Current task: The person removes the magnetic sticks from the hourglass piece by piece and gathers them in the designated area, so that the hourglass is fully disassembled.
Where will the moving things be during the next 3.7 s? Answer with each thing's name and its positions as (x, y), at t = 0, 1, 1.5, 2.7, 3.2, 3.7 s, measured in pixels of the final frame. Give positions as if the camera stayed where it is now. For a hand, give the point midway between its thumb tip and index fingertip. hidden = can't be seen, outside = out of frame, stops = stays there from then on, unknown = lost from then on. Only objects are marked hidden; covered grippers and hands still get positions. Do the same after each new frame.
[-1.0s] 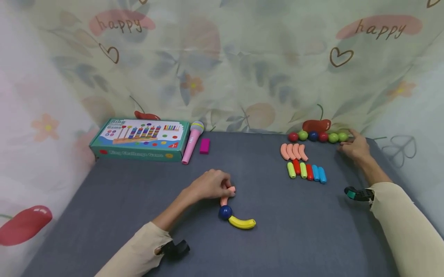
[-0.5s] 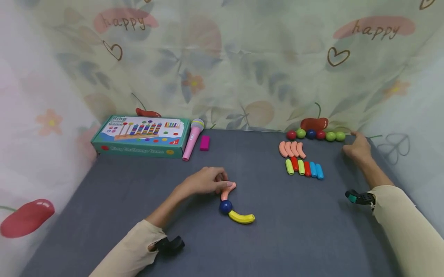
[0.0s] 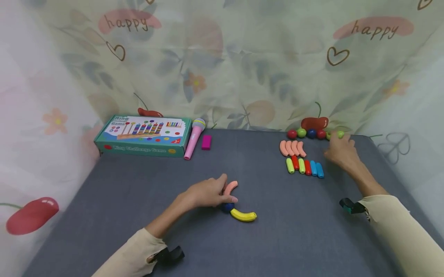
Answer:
pink curved magnetic stick: (229, 188) (265, 185) (316, 147) (305, 148) stops
yellow curved magnetic stick: (243, 216) (231, 219) (236, 216) (237, 215) (240, 213) (237, 223)
dark blue magnetic ball: (228, 207) (234, 198) (234, 194) (238, 195) stops
left hand: (231, 195) (236, 199) (237, 196) (239, 193) stops

